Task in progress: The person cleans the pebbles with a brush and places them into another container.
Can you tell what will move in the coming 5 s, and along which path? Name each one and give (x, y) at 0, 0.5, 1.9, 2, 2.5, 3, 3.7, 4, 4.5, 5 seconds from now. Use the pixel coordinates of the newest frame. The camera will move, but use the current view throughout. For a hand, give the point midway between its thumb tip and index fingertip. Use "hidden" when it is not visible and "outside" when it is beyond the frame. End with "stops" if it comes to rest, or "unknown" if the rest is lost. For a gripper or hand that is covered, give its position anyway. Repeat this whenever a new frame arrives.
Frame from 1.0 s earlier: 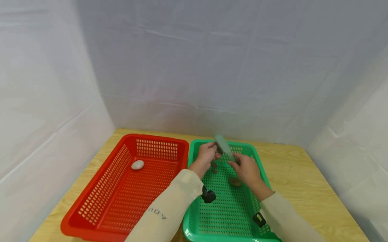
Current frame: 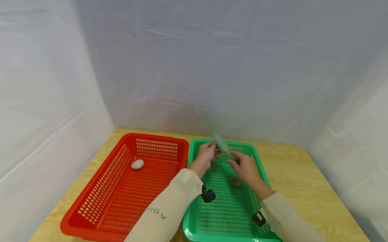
pale green brush: (226, 148) (227, 147) (230, 146) (227, 147) (227, 149) (232, 146) (229, 148) (233, 145) (227, 148) (234, 147)

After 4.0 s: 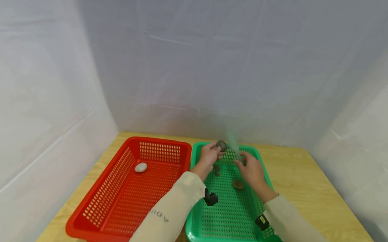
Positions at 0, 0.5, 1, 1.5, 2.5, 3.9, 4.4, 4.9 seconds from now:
pale green brush: (235, 148) (229, 151) (236, 149) (229, 151) (226, 151) (228, 152) (230, 152) (234, 149)
right hand: (231, 155) (227, 158) (231, 156) (227, 158) (223, 158) (226, 160) (228, 159) (230, 157)

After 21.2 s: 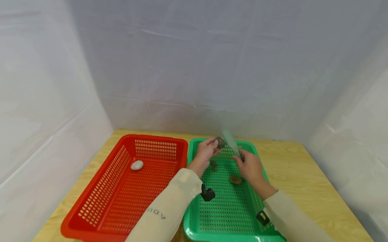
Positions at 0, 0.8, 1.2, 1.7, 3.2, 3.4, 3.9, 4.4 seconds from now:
pale green brush: (232, 144) (225, 146) (229, 145) (233, 141) (235, 141) (232, 140) (224, 146) (231, 145)

